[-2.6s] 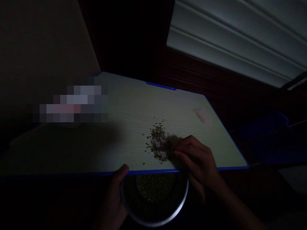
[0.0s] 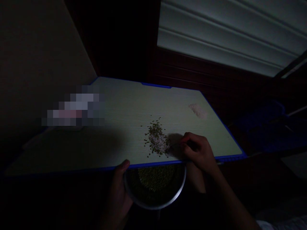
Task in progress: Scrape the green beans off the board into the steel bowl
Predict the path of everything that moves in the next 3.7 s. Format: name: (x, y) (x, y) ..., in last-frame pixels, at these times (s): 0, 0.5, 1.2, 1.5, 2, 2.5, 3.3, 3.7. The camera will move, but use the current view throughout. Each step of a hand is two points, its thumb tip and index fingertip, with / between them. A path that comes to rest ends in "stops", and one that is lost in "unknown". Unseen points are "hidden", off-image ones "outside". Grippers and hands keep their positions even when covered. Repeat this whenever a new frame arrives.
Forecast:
small metal spoon: (172, 148) (167, 148) (161, 155) (160, 147) (148, 150) (148, 156) (150, 151) (149, 152)
right hand: (182, 146)/(182, 149) (178, 148)/(178, 149) (174, 154)/(171, 154) (171, 147)/(168, 147) (161, 151)/(156, 149) (163, 155)/(159, 156) (165, 151)/(160, 151) (165, 153)/(159, 151)

